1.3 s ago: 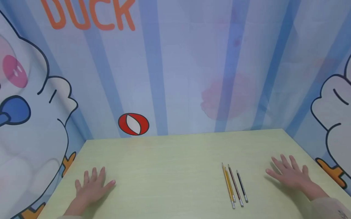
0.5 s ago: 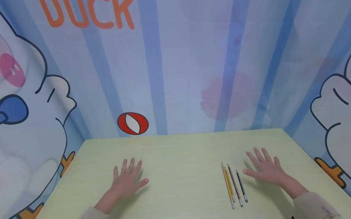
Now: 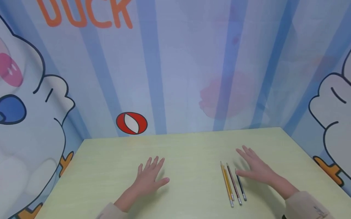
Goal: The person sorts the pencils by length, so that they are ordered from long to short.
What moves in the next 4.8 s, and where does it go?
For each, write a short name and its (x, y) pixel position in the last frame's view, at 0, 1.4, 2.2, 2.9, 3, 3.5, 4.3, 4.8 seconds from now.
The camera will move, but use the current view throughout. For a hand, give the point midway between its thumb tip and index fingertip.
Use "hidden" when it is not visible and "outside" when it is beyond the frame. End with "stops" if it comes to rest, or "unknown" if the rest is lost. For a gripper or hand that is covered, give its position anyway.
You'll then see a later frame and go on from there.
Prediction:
long yellow pencil: (227, 184) (227, 184) (227, 184) (225, 184) (225, 184) (223, 183) (221, 182) (217, 176)
dark red striped pencil: (234, 184) (234, 184) (234, 184) (234, 184) (234, 184) (234, 184) (234, 181) (229, 174)
left hand: (167, 163) (214, 169) (221, 171) (221, 172) (221, 173) (219, 175) (218, 173) (214, 166)
right hand: (231, 156) (227, 162) (227, 165) (225, 167) (225, 167) (224, 168) (226, 167) (222, 160)

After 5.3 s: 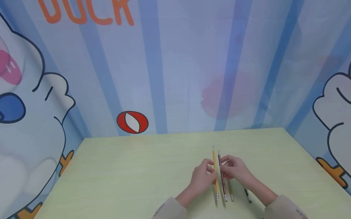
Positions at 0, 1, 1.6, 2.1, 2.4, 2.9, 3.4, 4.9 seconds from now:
long yellow pencil: (216, 173) (188, 170) (155, 171) (144, 177) (142, 177) (142, 178) stops
dark red striped pencil: (222, 176) (209, 178) (206, 179) (204, 181) (202, 181) (193, 179) (176, 173) (154, 176)
left hand: (212, 164) (186, 160) (157, 162) (148, 167) stops
right hand: (216, 160) (204, 162) (202, 163) (199, 164) (198, 165) (189, 164) (175, 158) (156, 162)

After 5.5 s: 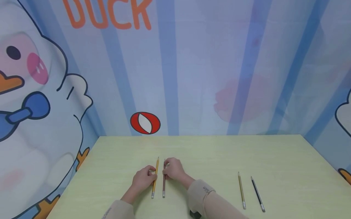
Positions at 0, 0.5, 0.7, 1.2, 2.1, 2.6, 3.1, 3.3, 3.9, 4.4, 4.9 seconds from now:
long yellow pencil: (156, 177) (157, 178) (157, 178) (159, 178) (167, 178) stops
short black pencil: (258, 193) (258, 193) (258, 193) (258, 193) (258, 193) (258, 193) (258, 193) (258, 193) (258, 193) (258, 193) (273, 194)
left hand: (157, 168) (158, 168) (157, 168) (157, 168) (157, 168) (166, 164) (185, 166) (194, 166) (221, 173) (236, 179) (240, 183)
right hand: (164, 163) (163, 164) (162, 164) (162, 164) (176, 170) (193, 171) (210, 172) (217, 169) (238, 164) (249, 170) (248, 176)

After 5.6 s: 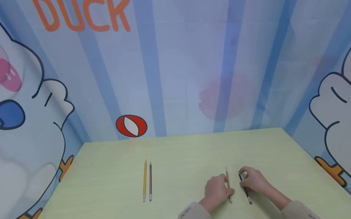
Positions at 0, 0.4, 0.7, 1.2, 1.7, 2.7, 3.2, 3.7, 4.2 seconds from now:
gold pencil: (229, 185) (227, 186) (226, 185) (225, 183) (220, 177) (211, 176) (199, 175) (178, 170) (161, 172)
short black pencil: (245, 187) (245, 187) (244, 187) (242, 182) (234, 178) (218, 177) (211, 179) stops
left hand: (226, 180) (224, 180) (225, 180) (225, 179) (221, 173) (217, 173) (207, 170) (184, 165) (166, 168)
right hand: (235, 173) (235, 173) (235, 173) (235, 169) (230, 165) (218, 164) (213, 166) stops

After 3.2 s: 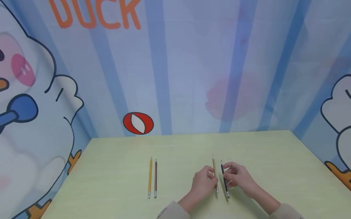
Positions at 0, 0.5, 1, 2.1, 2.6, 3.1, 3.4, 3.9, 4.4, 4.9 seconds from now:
gold pencil: (215, 173) (190, 167) (171, 170) (165, 177) (164, 178) (162, 178) stops
short black pencil: (225, 179) (224, 179) (223, 179) (223, 180) (224, 180) (224, 180) (220, 180) (207, 175) (193, 170) (181, 170)
left hand: (212, 170) (189, 164) (172, 166) (166, 172) (167, 173) (165, 174) stops
right hand: (219, 166) (218, 167) (217, 166) (217, 167) (217, 167) (217, 166) (214, 166) (202, 163) (189, 160) (178, 160)

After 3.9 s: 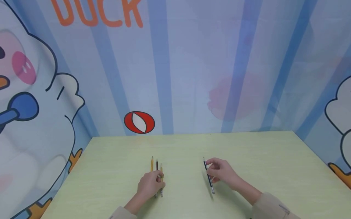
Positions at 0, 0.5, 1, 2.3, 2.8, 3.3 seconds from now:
short black pencil: (208, 175) (194, 171) (182, 171) (172, 180) (169, 180) (167, 181)
right hand: (203, 163) (190, 160) (179, 160) (169, 168) stops

